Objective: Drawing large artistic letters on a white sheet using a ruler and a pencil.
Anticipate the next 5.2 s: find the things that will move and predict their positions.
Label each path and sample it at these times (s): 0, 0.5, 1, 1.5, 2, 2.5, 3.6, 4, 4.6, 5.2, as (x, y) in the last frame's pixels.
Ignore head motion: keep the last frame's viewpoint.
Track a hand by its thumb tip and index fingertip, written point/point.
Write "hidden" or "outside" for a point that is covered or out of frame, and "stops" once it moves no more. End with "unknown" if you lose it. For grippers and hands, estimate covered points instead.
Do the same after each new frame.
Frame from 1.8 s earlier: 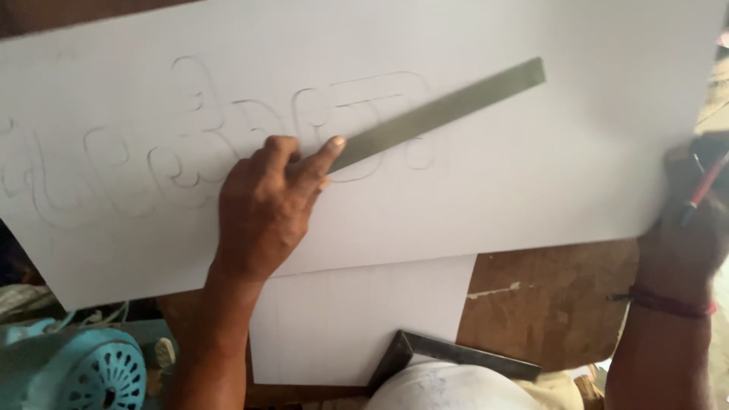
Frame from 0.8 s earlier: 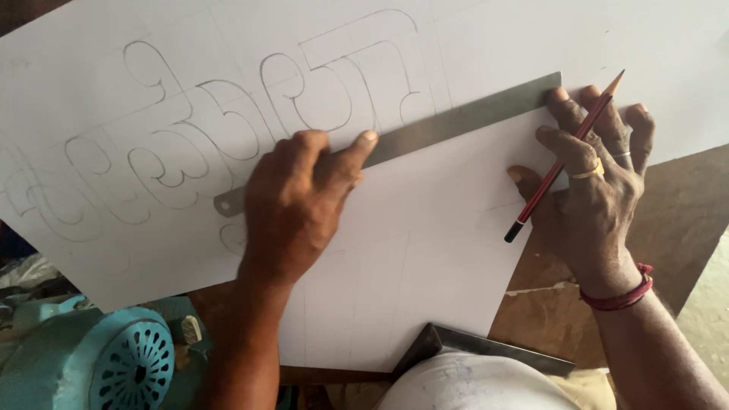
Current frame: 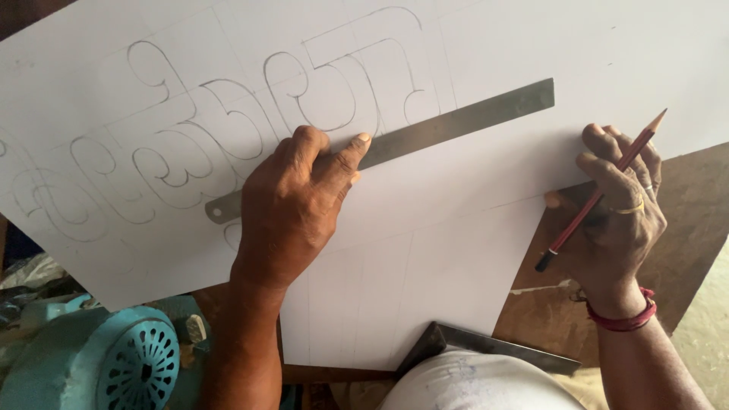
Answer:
steel ruler: (382, 150) (379, 151) (370, 157) (373, 155) (375, 153) (373, 156) (484, 289) (494, 301) stops
red pencil: (601, 191) (608, 199) (650, 206) (601, 180) (580, 181) (580, 185) (586, 256) (591, 265) (605, 260) (603, 258)
black metal try square: (458, 338) (458, 338) (458, 338) (458, 338) (458, 338) (458, 338) (458, 338) (458, 338) (468, 348) (389, 290)
left hand: (356, 171)/(364, 134) (353, 174)/(361, 137) (353, 176)/(363, 142) (357, 174)/(365, 138) (352, 174)/(359, 138) (351, 178)/(361, 141) (478, 306)/(485, 279) (433, 383)/(416, 368) (457, 388)/(428, 366) (371, 319)/(341, 299)
right hand: (537, 187)/(584, 159) (550, 195)/(587, 162) (637, 183)/(638, 153) (570, 156)/(583, 139) (549, 164)/(560, 145) (551, 166)/(562, 148) (548, 265)/(567, 234) (562, 267)/(570, 242) (544, 267)/(586, 232) (540, 267)/(588, 231)

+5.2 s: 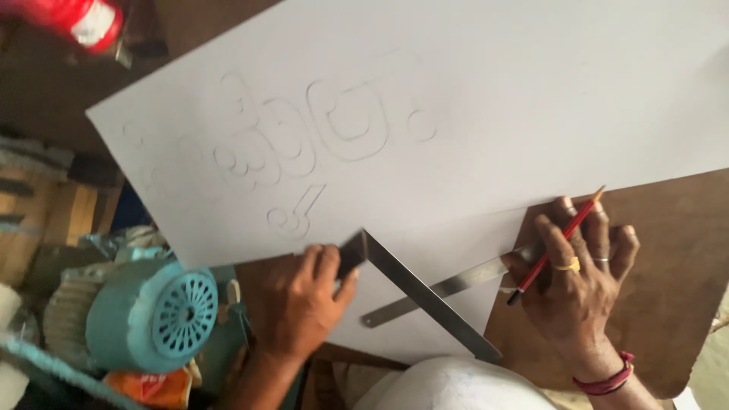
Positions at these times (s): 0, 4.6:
red pencil: (557, 245) (602, 249)
black metal try square: (382, 260) outside
left hand: (356, 269)/(335, 249) outside
right hand: (506, 250)/(544, 218) (554, 236)/(554, 205)

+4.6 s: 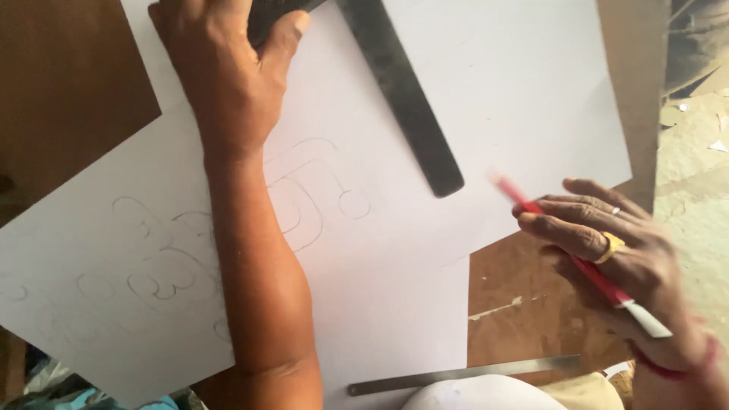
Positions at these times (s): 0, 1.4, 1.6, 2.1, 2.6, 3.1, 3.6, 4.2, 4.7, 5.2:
steel ruler: (467, 374) (467, 374) (467, 374) (506, 407) (379, 380) (305, 190) (324, 161) (329, 153) (381, 140) (382, 143)
red pencil: (579, 257) (500, 261) (500, 261) (498, 264) (499, 262) (502, 285) (498, 240) (496, 199) (471, 224) (470, 225)
black metal try square: (370, 28) (462, 276) (464, 343) stops
left hand: (312, 18)/outside (425, 377)/(404, 349) outside/(406, 395) outside outside (360, 290)/(358, 265) (392, 241)/(351, 195) (424, 231)/(375, 168) (434, 231)/(407, 177) (433, 234)/(404, 177)
right hand: (527, 252)/(518, 224) (461, 302)/(472, 251) (461, 303)/(472, 252) (458, 305)/(473, 254) (461, 307)/(472, 250) (458, 333)/(476, 271) (465, 263)/(468, 228) (457, 229)/(466, 194) (449, 242)/(441, 223) (444, 246)/(441, 225)

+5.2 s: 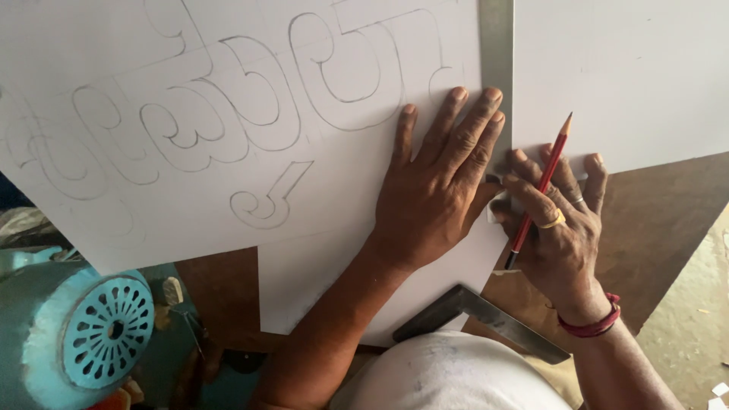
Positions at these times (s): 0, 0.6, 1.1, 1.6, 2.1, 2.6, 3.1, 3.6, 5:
steel ruler: (496, 63) (490, 64) (488, 65) (488, 63) (486, 56) (492, 54) (503, 54) (563, 20) (577, 14)
red pencil: (539, 191) (534, 194) (536, 194) (535, 197) (659, 173) (604, 38) (642, 229) (705, 231) (720, 243)
left hand: (502, 187)/(498, 113) (500, 187)/(494, 116) (497, 187)/(492, 118) (498, 187)/(491, 118) (497, 191)/(488, 124) (504, 190)/(490, 129) (516, 191)/(500, 125) (563, 163)/(551, 84) (578, 161)/(558, 79)
right hand: (496, 207)/(509, 182) (495, 210)/(504, 185) (495, 210)/(504, 185) (497, 210)/(504, 185) (643, 168)/(650, 119) (582, 36)/(593, 11) (603, 218)/(617, 194) (671, 225)/(680, 210) (685, 242)/(692, 224)

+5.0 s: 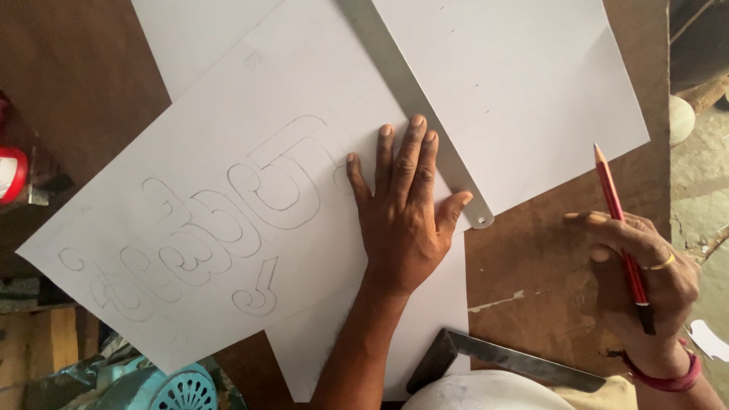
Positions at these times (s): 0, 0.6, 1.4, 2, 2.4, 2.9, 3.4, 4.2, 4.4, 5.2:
steel ruler: (408, 93) (404, 97) (401, 95) (396, 97) (413, 126) (401, 95) (395, 90) (239, 89) (233, 89) (215, 109)
red pencil: (624, 237) (652, 236) (592, 133) (402, 96) (364, 85) hidden hidden (591, 205) (598, 202) outside
large white sheet with drawn letters: (319, 182) (319, 182) (319, 182) (319, 182) (319, 182) (319, 182) (319, 182) (319, 182) (319, 182) (359, 199)
left hand: (472, 193)/(429, 134) (464, 192)/(424, 136) (456, 194)/(417, 136) (454, 199)/(414, 138) (454, 195)/(414, 136) (455, 199)/(417, 139) (450, 199)/(410, 140) (296, 129)/(232, 88) (301, 137)/(236, 96) (321, 170)/(265, 152)
right hand: (599, 240)/(592, 225) (635, 240)/(626, 214) (618, 146)/(591, 138) (413, 72)/(419, 65) (358, 104)/(375, 84) unknown

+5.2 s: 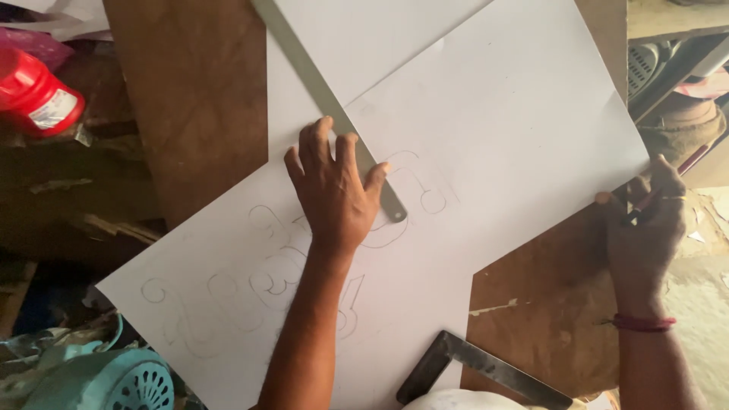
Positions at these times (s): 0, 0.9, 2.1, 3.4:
steel ruler: (325, 100) (367, 145) (410, 86) (377, 6)
red pencil: (681, 173) (681, 183) hidden (513, 118)
large white sheet with drawn letters: (404, 199) (421, 213) (426, 218) (407, 181)
left hand: (387, 165)/(353, 140) (321, 173)/(322, 160) (390, 98)/(384, 104) outside
right hand: (599, 201)/(648, 175) (658, 170)/(658, 171) (665, 171)/(670, 166) (470, 145)/(488, 118)

